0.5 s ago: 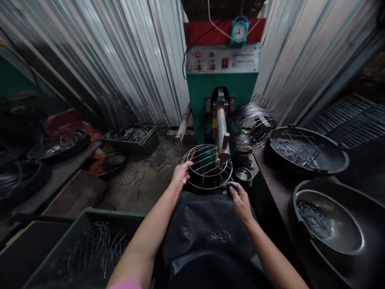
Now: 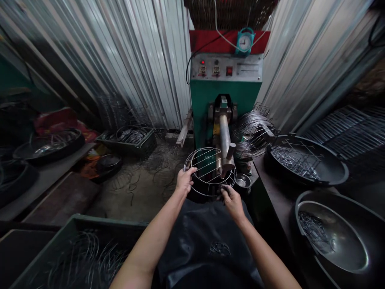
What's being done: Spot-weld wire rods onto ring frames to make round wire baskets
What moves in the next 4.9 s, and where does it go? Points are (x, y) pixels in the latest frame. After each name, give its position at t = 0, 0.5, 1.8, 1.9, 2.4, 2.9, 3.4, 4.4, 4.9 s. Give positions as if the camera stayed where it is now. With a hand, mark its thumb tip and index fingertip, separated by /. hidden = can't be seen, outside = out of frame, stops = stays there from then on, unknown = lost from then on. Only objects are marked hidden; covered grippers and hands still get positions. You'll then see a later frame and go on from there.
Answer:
handful of short bent wire rods: (222, 187) (223, 184) (237, 206) (234, 199) (238, 214) (224, 186) (231, 196) (223, 186) (224, 184)
right hand: (221, 188)/(219, 189) (223, 185)/(221, 185) (237, 205)/(237, 205) (236, 202)/(233, 202) (237, 216)/(238, 215) (223, 193)/(224, 185) (233, 203)/(233, 195) (223, 187)/(223, 188) (224, 184)/(223, 185)

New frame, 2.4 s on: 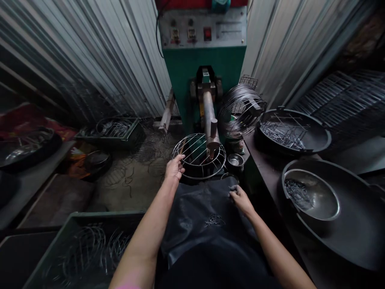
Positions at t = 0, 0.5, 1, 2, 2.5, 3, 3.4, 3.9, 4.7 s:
handful of short bent wire rods: (230, 189) (213, 165) (222, 174) (213, 165) (214, 163) (214, 163) (233, 175) (232, 191) (227, 163)
left hand: (185, 155)/(177, 159) (186, 153)/(179, 158) (185, 152)/(178, 156) (188, 151)/(180, 154) (188, 150)/(181, 156) (188, 152)/(181, 158) (188, 153)/(182, 159) (178, 149)/(179, 157) (183, 155)/(179, 159)
right hand: (230, 191)/(231, 189) (213, 172)/(214, 164) (224, 180)/(224, 172) (213, 166)/(213, 167) (213, 163)/(213, 164) (215, 163)/(214, 163) (234, 173)/(232, 172) (233, 193)/(229, 189) (230, 166)/(226, 162)

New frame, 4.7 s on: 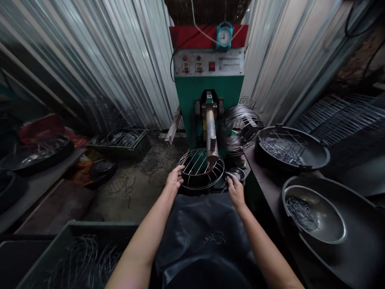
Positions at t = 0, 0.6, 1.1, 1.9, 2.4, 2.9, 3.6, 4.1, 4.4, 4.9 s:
handful of short bent wire rods: (227, 177) (237, 183) (228, 181) (213, 179) (213, 177) (215, 175) (222, 186) (213, 179) (213, 177) (213, 174)
right hand: (229, 179)/(225, 175) (234, 187)/(232, 182) unknown

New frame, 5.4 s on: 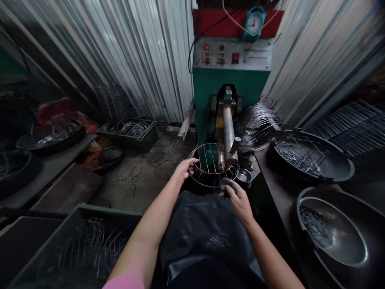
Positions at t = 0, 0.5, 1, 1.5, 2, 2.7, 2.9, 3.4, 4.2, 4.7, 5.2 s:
handful of short bent wire rods: (223, 184) (223, 181) (225, 180) (226, 184) (226, 180) (230, 194) hidden hidden hidden (242, 231) (239, 232)
right hand: (226, 186)/(223, 181) (223, 181)/(220, 181) (224, 179)/(223, 180) (228, 184)/(226, 185) (227, 181)/(224, 181) (227, 197)/(225, 193) (219, 239)/(216, 235) (224, 238)/(223, 245) (237, 233)/(233, 236) (244, 228)/(243, 225) (243, 234)/(238, 231)

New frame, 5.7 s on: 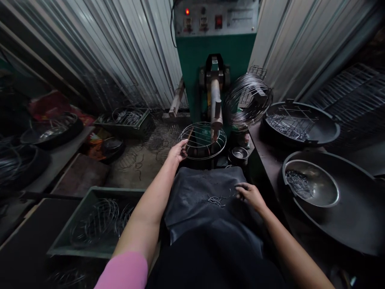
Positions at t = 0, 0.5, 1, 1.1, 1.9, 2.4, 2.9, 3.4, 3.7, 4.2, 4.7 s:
handful of short bent wire rods: (234, 189) (232, 189) (223, 157) (222, 148) (218, 148) (218, 145) (218, 145) (234, 171) (234, 171) (215, 151) (215, 148)
left hand: (188, 139)/(183, 145) (188, 139)/(182, 144) (190, 137)/(184, 140) (192, 137)/(185, 139) (193, 135)/(187, 136) (193, 133)/(188, 136) (194, 133)/(189, 136) (194, 131)/(189, 134) (192, 135)/(185, 138) (197, 136)/(189, 138) (196, 135)/(190, 138)
right hand: (236, 187)/(234, 187) (235, 191)/(232, 188) (224, 155)/(226, 157) (223, 148)/(223, 149) (217, 148)/(216, 150) (217, 145)/(217, 147) (216, 144)/(216, 146) (235, 170)/(233, 169) (234, 171)/(234, 172) (213, 151)/(214, 152) (214, 149)/(214, 150)

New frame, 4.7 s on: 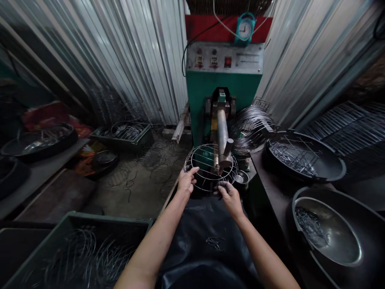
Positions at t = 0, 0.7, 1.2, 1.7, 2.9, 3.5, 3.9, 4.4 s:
right hand: (219, 186)/(218, 186) (221, 184)/(220, 184) (226, 183)/(224, 181) (217, 186)/(213, 184) (220, 184)/(217, 184) (220, 181)/(217, 181) (220, 180)/(217, 181) (221, 179)/(218, 178)

